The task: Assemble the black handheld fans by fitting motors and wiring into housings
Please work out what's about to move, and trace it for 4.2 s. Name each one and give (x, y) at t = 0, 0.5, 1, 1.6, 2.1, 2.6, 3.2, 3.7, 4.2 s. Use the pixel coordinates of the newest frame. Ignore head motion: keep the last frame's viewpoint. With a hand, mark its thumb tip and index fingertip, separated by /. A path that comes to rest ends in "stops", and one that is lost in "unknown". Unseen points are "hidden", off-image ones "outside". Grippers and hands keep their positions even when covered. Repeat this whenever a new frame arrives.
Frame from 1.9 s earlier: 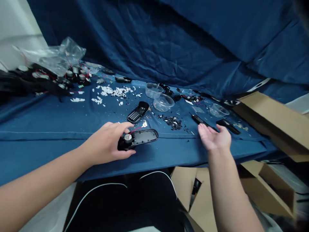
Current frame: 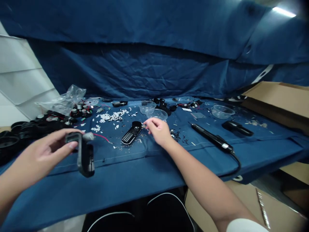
black fan housing half with motor and wires: (83, 151) (93, 174) (95, 178) (94, 179) (95, 179) (96, 178) (89, 175) (104, 173) hidden
black fan housing half with battery slots: (132, 133) (132, 132) (135, 134) (131, 160) (125, 164) stops
left hand: (81, 138)/(84, 135) (91, 175)/(90, 163) (92, 182)/(94, 167) (91, 184)/(88, 169) (90, 184)/(89, 168) (90, 180)/(94, 164) (84, 178)/(85, 163) (98, 174)/(103, 161) (115, 192)/(123, 178)
right hand: (141, 121)/(143, 125) (135, 127)/(140, 126) (133, 130)/(137, 129) (135, 152)/(137, 156) (114, 177)/(117, 175) (115, 168)/(121, 170) (111, 180)/(113, 180) (125, 162)/(124, 164) (126, 162)/(124, 164)

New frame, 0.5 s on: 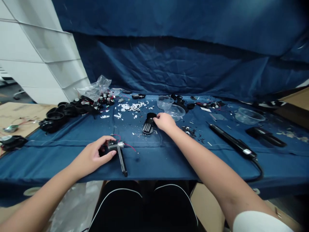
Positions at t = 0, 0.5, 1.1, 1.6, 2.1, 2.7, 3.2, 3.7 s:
black fan housing half with motor and wires: (117, 151) (118, 154) (118, 154) (118, 154) (120, 153) (117, 149) (127, 151) hidden
black fan housing half with battery slots: (149, 123) (151, 125) (147, 146) (144, 148) stops
left hand: (117, 150)/(115, 141) (116, 156)/(117, 146) (116, 158)/(114, 146) (115, 157)/(115, 145) (116, 154)/(118, 142) (114, 150)/(114, 139) (123, 150)/(126, 142) (137, 167)/(142, 158)
right hand: (152, 119)/(157, 118) (150, 121)/(154, 120) (152, 140)/(153, 144) (134, 157)/(135, 156) (136, 149)/(140, 152) (135, 157)/(135, 158) (144, 146)/(143, 148) (145, 146)/(143, 147)

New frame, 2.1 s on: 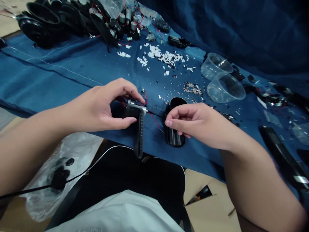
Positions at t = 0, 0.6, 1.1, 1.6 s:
black fan housing half with motor and wires: (139, 117) (141, 111) (151, 118) hidden
left hand: (135, 115)/(139, 100) (137, 111)/(139, 91) (147, 115)/(151, 103) (169, 150)/(172, 136)
right hand: (165, 120)/(166, 125) (168, 134)/(167, 135) (177, 120)/(175, 121) (178, 120)/(174, 121)

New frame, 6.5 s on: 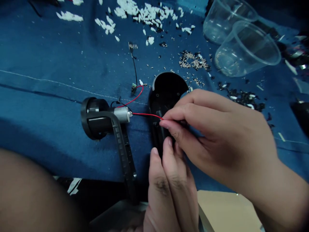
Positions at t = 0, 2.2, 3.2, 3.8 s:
black fan housing half with battery slots: (167, 115) hidden (167, 147) (167, 147)
right hand: (172, 118)/(168, 128) (159, 117)/(161, 126) (152, 126)/(156, 132) (182, 75)/(183, 99)

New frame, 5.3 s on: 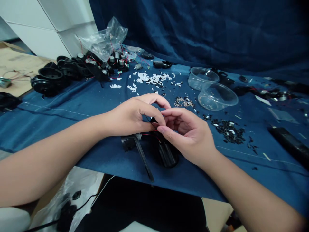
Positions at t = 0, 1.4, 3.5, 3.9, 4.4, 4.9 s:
black fan housing half with motor and wires: (137, 144) (138, 145) (131, 146) (130, 138) stops
left hand: (158, 126)/(164, 131) (134, 150)/(138, 136) (124, 146)/(146, 127) (150, 189)/(148, 169) (170, 185)/(163, 189) (170, 186)/(166, 163)
right hand: (157, 129)/(158, 117) (166, 126)/(155, 126) (164, 143)/(162, 141) (164, 142)/(163, 143) (169, 139)/(166, 139) (171, 134)/(165, 136)

